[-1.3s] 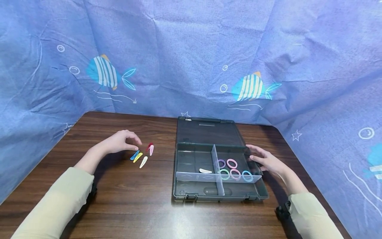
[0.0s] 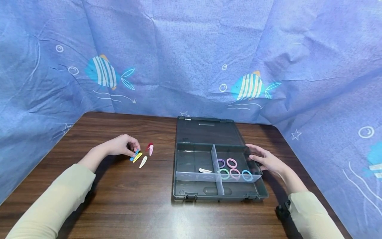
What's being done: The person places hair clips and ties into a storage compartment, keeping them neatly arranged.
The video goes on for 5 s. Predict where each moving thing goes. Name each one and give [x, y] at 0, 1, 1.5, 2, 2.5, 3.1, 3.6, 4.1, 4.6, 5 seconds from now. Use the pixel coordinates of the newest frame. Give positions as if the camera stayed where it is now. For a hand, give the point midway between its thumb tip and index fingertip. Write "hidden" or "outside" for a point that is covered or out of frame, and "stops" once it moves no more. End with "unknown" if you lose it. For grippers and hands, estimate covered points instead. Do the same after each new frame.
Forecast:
blue hair clip: [135, 156] [136, 152] [142, 147] [151, 140] [163, 134] [181, 134] [192, 139] [202, 147] [207, 154] [206, 161]
left hand: [136, 155] [139, 151] [145, 145] [153, 138] [166, 134] [184, 134] [195, 139] [205, 148] [211, 156] [209, 162]

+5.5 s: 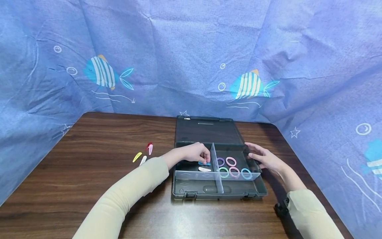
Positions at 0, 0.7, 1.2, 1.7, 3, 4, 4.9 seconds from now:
left hand: [207, 164] [206, 162] [199, 158] [187, 152] [144, 152] [138, 158] [137, 155]

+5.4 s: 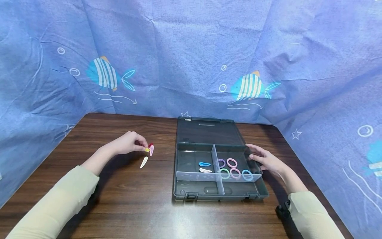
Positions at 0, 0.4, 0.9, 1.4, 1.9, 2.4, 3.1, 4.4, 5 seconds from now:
yellow hair clip: [146, 150] [152, 145] [163, 140] [174, 137] [187, 140] [199, 147] [204, 155] [205, 159] [205, 159]
left hand: [145, 151] [151, 145] [163, 140] [175, 137] [188, 140] [200, 148] [207, 155] [208, 158] [202, 155]

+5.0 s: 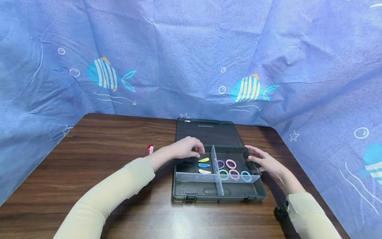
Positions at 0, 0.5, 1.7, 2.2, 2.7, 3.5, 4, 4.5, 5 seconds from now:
white hair clip: [144, 162] [144, 162] [144, 162] [144, 162] [144, 162] [145, 163] [148, 158] [151, 152] [160, 146]
left hand: [202, 156] [192, 155] [159, 154] [148, 158] [144, 161] [146, 162] [150, 156] [156, 151] [165, 145]

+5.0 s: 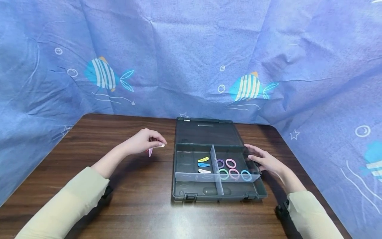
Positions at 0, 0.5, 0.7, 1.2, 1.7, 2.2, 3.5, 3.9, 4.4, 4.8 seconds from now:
white hair clip: [159, 146] [170, 144] [173, 143] [183, 150] [189, 159] [188, 167] [187, 171] stops
left hand: [163, 145] [174, 144] [178, 143] [188, 149] [194, 160] [194, 169] [192, 170] [187, 162] [171, 155] [159, 150]

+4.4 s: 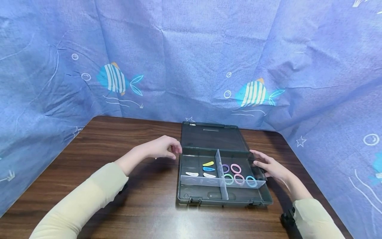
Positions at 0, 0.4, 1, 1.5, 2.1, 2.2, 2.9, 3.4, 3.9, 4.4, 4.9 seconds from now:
pink hair clip: [157, 153] [157, 153] [157, 153] [157, 153] [157, 153] [158, 152] [161, 148] [165, 145] [170, 142] [180, 140] [191, 145]
left hand: [178, 157] [165, 152] [158, 152] [157, 153] [155, 153] [156, 153] [161, 147] [167, 143] [170, 139] [184, 139] [195, 145]

